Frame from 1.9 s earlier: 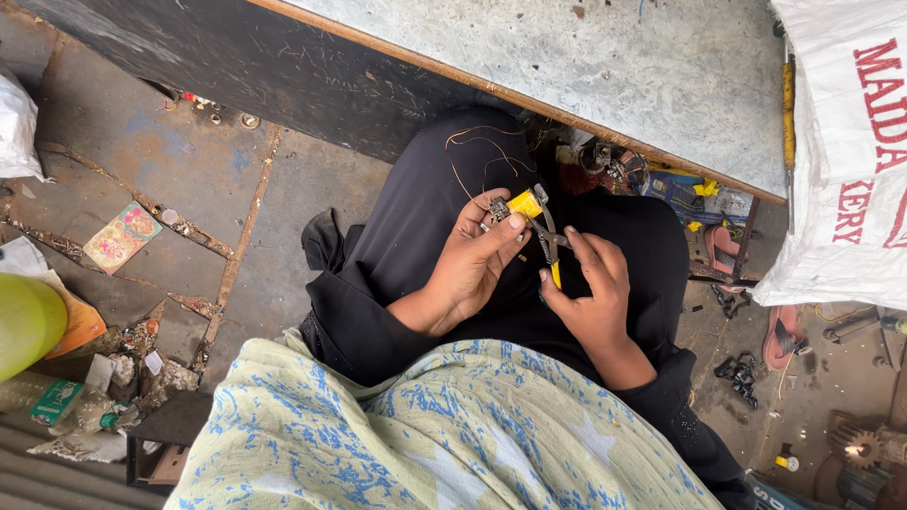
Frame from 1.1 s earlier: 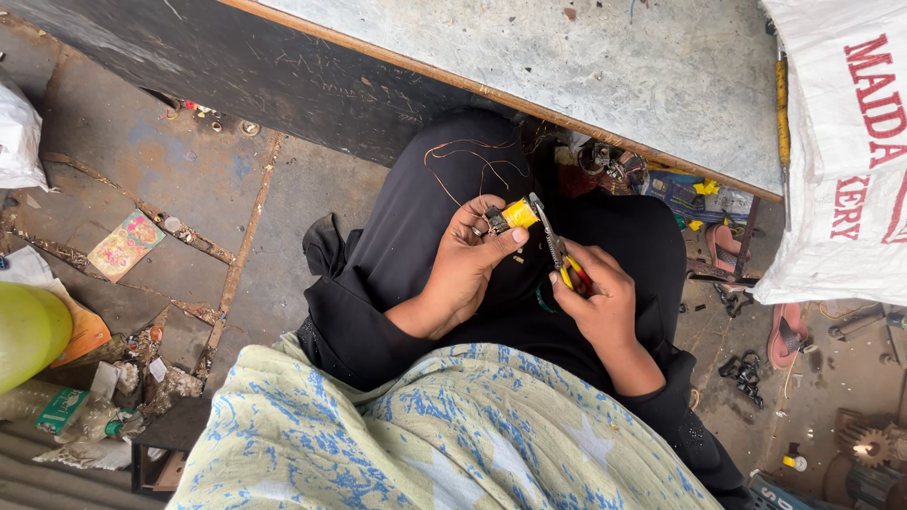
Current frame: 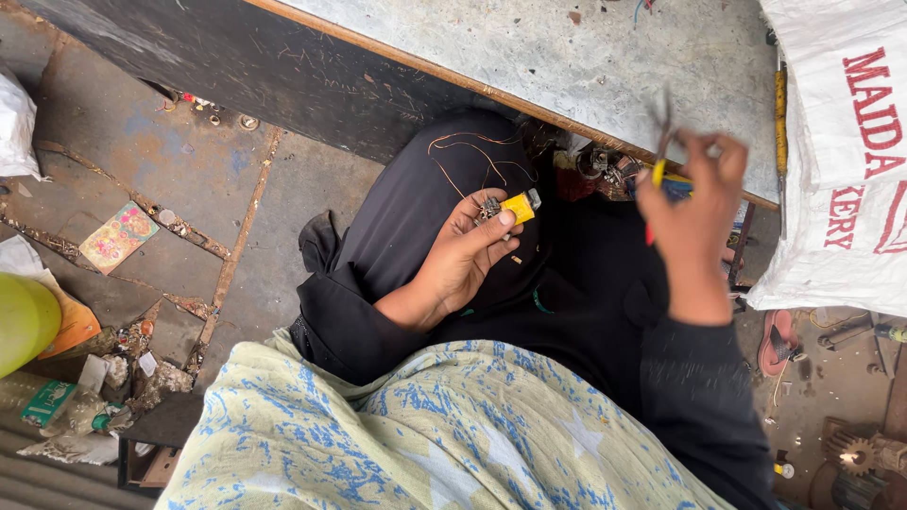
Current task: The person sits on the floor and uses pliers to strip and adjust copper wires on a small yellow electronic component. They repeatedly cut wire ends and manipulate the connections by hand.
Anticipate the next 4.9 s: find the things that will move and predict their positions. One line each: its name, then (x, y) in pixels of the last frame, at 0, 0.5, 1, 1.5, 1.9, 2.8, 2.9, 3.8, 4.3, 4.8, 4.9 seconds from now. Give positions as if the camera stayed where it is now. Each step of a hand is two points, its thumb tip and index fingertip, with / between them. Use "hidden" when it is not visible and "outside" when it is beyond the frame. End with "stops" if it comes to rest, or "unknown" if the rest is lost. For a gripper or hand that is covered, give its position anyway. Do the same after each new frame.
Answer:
small yellow transformer with copper wires: (513, 208) (524, 210) (529, 211) (528, 226) (526, 225) (534, 229) (529, 222) (524, 218) (528, 226) (544, 251) (554, 277)
red and yellow handled pliers: (663, 163) (707, 93) stops
small black ferrite core piece: (534, 198) (545, 202) hidden hidden hidden hidden hidden (547, 237) (553, 237) (571, 254) (582, 284)
left hand: (504, 214)/(505, 195) (510, 212)/(516, 195) (524, 232)/(529, 195) (522, 234)/(530, 209) (526, 246)/(525, 203) (529, 250)/(532, 208) (528, 245)/(529, 203) (525, 235)/(525, 181) (530, 238)/(532, 203) (545, 272)/(550, 234) (553, 299)/(564, 255)
right hand: (645, 183)/(679, 142) (559, 225)/(560, 198) (545, 230)/(551, 221) (558, 245)/(561, 240) (544, 249)/(548, 231) (550, 246)/(547, 237) (551, 247)/(548, 233) (557, 242)/(563, 223) (546, 250)/(556, 226) (576, 231)/(569, 238) (583, 225)/(571, 228)

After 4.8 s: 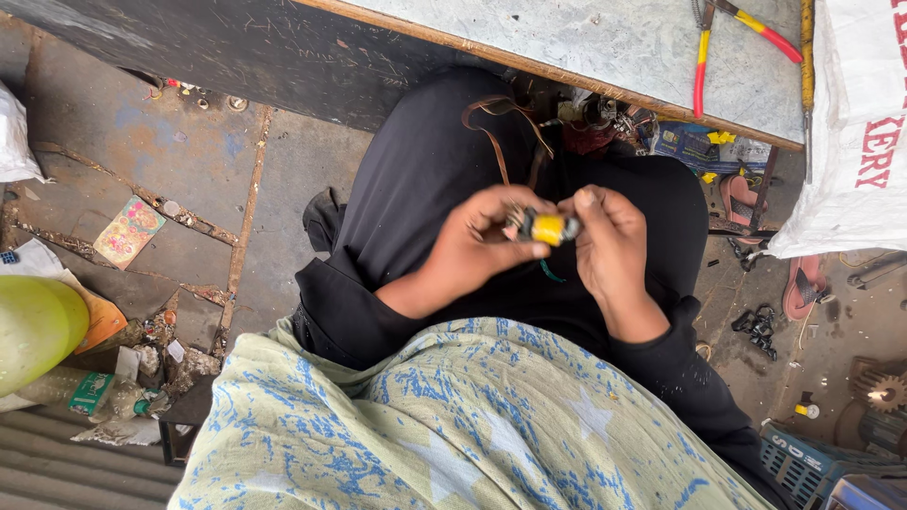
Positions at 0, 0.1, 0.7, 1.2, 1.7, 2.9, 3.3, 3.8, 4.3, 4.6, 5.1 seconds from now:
small yellow transformer with copper wires: (541, 227) (554, 253) (527, 211) (504, 187) (495, 183) (550, 181) (553, 195) (515, 156) (513, 174) (517, 176) (504, 172)
red and yellow handled pliers: (723, 25) (723, 25) (723, 25) (723, 25) (723, 25) (723, 25) (723, 25) (723, 25) (723, 25) (710, 25) (654, 137)
small black ferrite core piece: (571, 228) (586, 259) (556, 218) (597, 205) hidden hidden hidden hidden hidden hidden hidden
left hand: (542, 252)/(544, 210) (554, 278)/(562, 231) (526, 219)/(528, 185) (499, 189)/(504, 165) (480, 169)/(503, 155) (541, 207)/(552, 165) (543, 223)/(546, 175) (489, 162)/(514, 132) (493, 181)/(506, 152) (494, 170)/(509, 154) (493, 172)/(507, 154)
right hand: (576, 201)/(569, 209) (584, 193)/(572, 198) (548, 228)/(560, 211) (591, 217)/(603, 195) (559, 64)/outside (579, 190)/(560, 166) (583, 194)/(570, 179) (584, 199)/(572, 181) (626, 141)/(674, 95) (666, 108)/(764, 34) (628, 189)/(676, 138)

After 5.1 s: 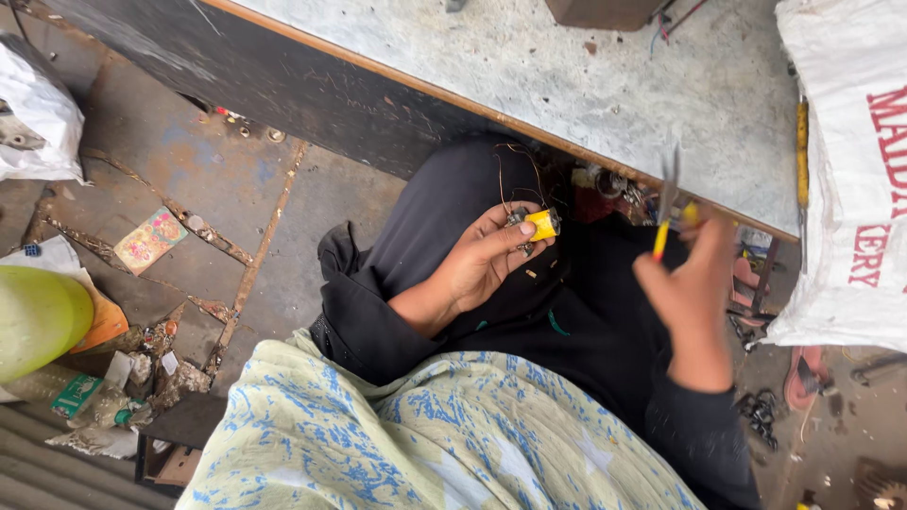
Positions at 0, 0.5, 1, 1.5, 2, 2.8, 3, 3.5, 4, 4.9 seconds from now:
small yellow transformer with copper wires: (536, 225) (528, 217) (529, 223) (532, 221) (527, 215) (538, 230) (534, 222) (551, 251) (543, 236) (546, 237)
red and yellow handled pliers: (670, 210) (562, 249) (565, 253) (568, 263) (576, 261) (572, 263) (571, 268) (580, 262) (571, 263) (574, 271)
left hand: (526, 224)/(539, 210) (530, 239)/(527, 198) (536, 243)/(537, 209) (536, 243)/(537, 209) (529, 235)/(531, 202) (538, 251)/(541, 216) (536, 243)/(538, 210) (551, 273)/(556, 237) (547, 258)/(548, 225) (549, 259)/(546, 221)
right hand: (645, 253)/(690, 213) (553, 293)/(582, 233) (565, 294)/(576, 240) (569, 301)/(571, 248) (566, 296)/(575, 250) (559, 290)/(551, 269) (554, 295)/(562, 251) (570, 287)/(570, 259) (560, 292)/(571, 254) (557, 296)/(572, 262)

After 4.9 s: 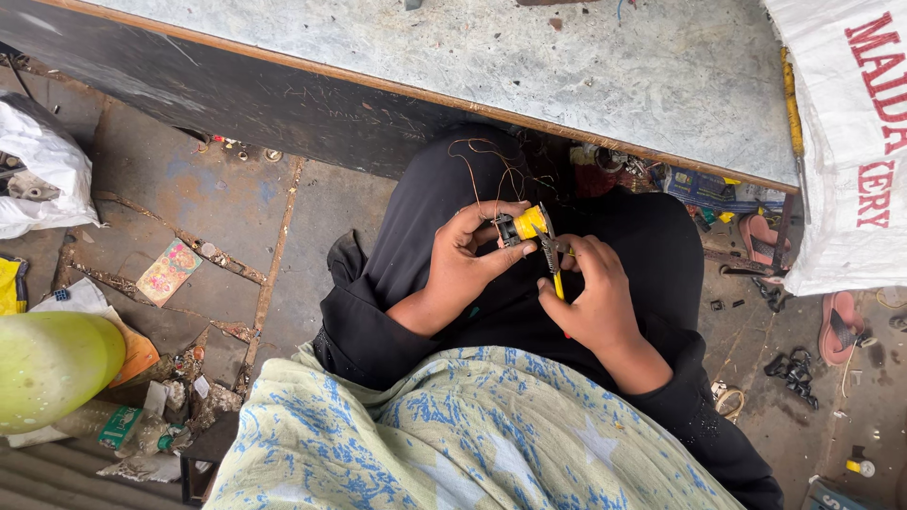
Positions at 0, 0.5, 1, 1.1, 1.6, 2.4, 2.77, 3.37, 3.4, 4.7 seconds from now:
small yellow transformer with copper wires: (523, 225) (523, 218) (529, 229) (528, 226) (523, 224) (523, 223) (531, 229) stops
red and yellow handled pliers: (554, 256) (565, 263) (566, 259) (565, 257) (562, 261) (663, 77) stops
left hand: (528, 247)/(521, 209) (526, 238)/(525, 205) (531, 252)/(530, 215) (528, 247)/(530, 214) (525, 246)/(526, 213) (524, 244)/(517, 198) (529, 250)/(524, 206) (526, 262)/(531, 218) (525, 262)/(530, 218) (524, 242)/(541, 212)
right hand: (545, 282)/(556, 246) (548, 286)/(560, 248) (560, 268)/(568, 260) (553, 271)/(556, 260) (559, 276)/(571, 267) (642, 92)/(680, 42) (554, 241)/(551, 224) (573, 232)/(567, 223) (571, 237)/(565, 227) (582, 228)/(587, 186)

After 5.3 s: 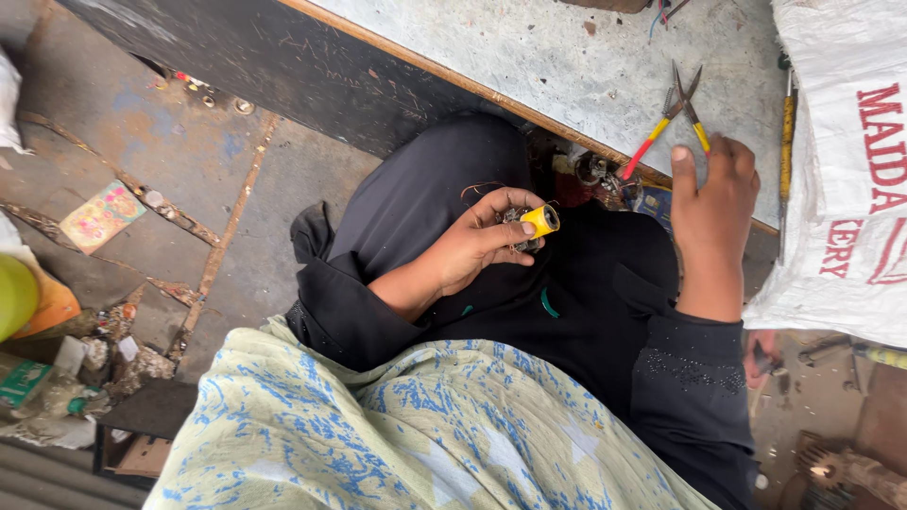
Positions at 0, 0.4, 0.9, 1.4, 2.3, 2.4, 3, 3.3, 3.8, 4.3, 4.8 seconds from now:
small yellow transformer with copper wires: (534, 224) (526, 215) (516, 212) (516, 211) (516, 213) (512, 209) (515, 212) (520, 213) (510, 208) (511, 211) (519, 221)
red and yellow handled pliers: (680, 118) (659, 143) (672, 190) (550, 247) (548, 254) (562, 250) (548, 251) (551, 243) (550, 238) (553, 243) (551, 248)
left hand: (529, 229)/(539, 207) (517, 221)/(536, 196) (505, 210)/(527, 194) (502, 209)/(516, 193) (505, 216)/(515, 190) (502, 211)/(513, 187) (505, 216)/(519, 189) (535, 233)/(526, 189) (519, 215)/(515, 190) (522, 233)/(516, 187) (517, 242)/(525, 192)
right hand: (677, 155)/(714, 136) (614, 176)/(671, 127) (649, 233)/(698, 167) (544, 272)/(555, 226) (536, 271)/(541, 234) (548, 270)/(560, 228) (541, 265)/(544, 230) (539, 263)/(557, 221) (540, 271)/(561, 210) (550, 269)/(562, 213) (548, 277)/(551, 230)

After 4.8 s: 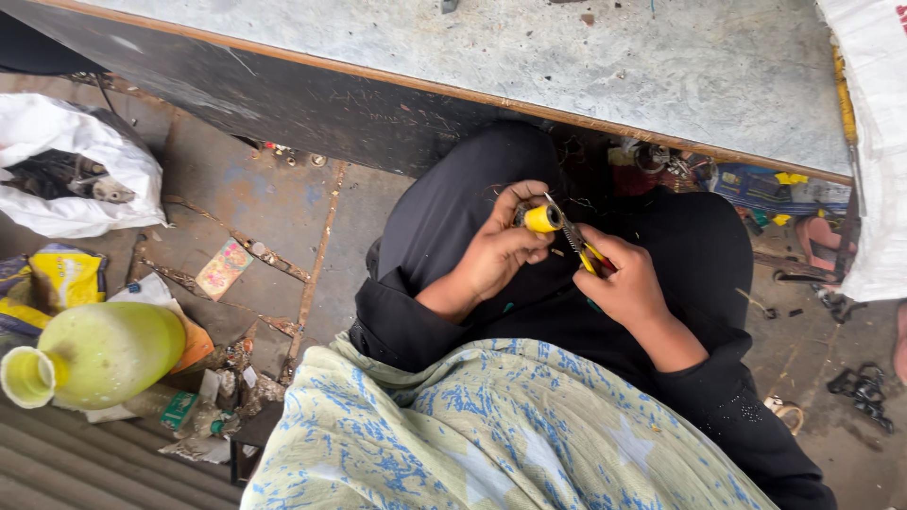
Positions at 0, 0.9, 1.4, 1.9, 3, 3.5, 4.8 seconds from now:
small yellow transformer with copper wires: (537, 218) (547, 215) (556, 218) (562, 237) (570, 245) (565, 233) (572, 231)
red and yellow handled pliers: (577, 241) (729, 67) stops
left hand: (537, 239)/(541, 190) (551, 239)/(548, 189) (557, 243)/(560, 188) (566, 249)/(571, 198) (571, 271)/(582, 207) (569, 253)/(572, 194) (571, 264)/(570, 208)
right hand: (580, 270)/(576, 223) (585, 219)/(570, 193) (578, 228)/(577, 211) (588, 249)/(589, 244) (588, 264)/(588, 243) (585, 269)/(592, 243) (581, 256)/(589, 250)

